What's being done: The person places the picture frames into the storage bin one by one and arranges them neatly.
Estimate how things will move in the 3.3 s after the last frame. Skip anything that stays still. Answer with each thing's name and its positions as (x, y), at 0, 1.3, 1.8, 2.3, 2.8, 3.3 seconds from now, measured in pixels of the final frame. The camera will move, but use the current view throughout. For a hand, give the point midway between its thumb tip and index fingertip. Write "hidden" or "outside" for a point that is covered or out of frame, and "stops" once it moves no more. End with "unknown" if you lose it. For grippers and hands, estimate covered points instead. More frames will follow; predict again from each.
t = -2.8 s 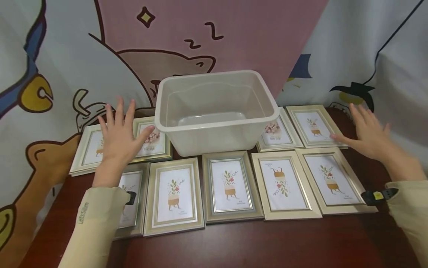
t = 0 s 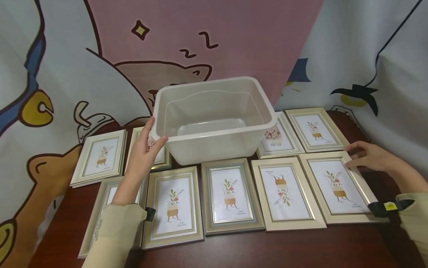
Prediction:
cream picture frame with gold trim: (338, 185) (356, 173) (353, 141) (347, 113) (339, 73) (316, 52)
right hand: (352, 158) (389, 135) (421, 111) unknown

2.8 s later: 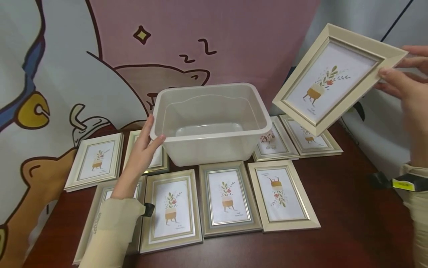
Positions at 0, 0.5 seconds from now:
cream picture frame with gold trim: (330, 80) (310, 60)
right hand: (398, 57) (379, 37)

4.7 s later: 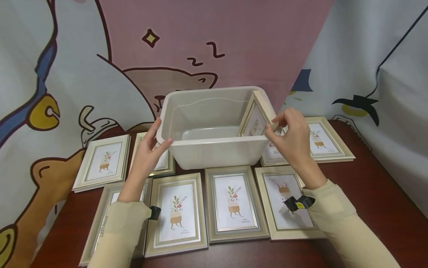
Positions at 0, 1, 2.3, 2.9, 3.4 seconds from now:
right hand: (278, 123) (284, 125) (304, 172) (301, 173) (305, 170)

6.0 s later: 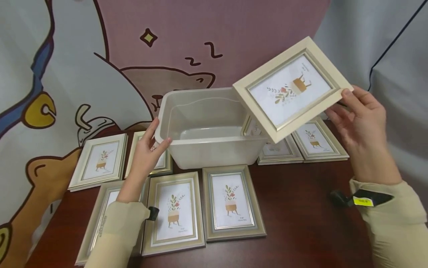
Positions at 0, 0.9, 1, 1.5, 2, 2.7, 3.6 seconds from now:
cream picture frame with gold trim: (290, 90) (250, 99) (248, 102) (246, 115) (251, 118) stops
right hand: (349, 88) (290, 88) (286, 92) (269, 109) (268, 117) (266, 122) (287, 110)

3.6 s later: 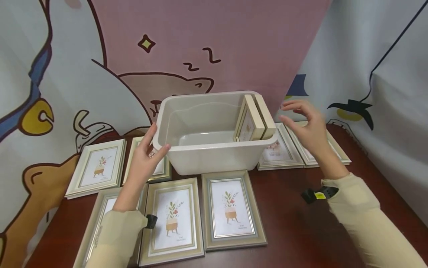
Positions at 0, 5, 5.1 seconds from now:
beige picture frame with white ridged trim: (314, 145) hidden (303, 77)

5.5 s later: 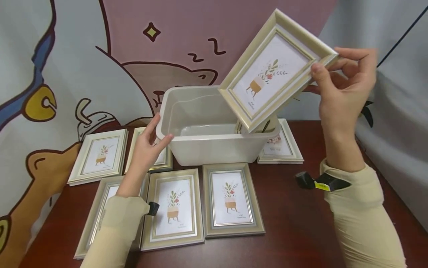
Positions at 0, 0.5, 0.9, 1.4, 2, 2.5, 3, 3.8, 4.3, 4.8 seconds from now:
beige picture frame with white ridged trim: (271, 74) (257, 88) (249, 97) (248, 110) (246, 115) stops

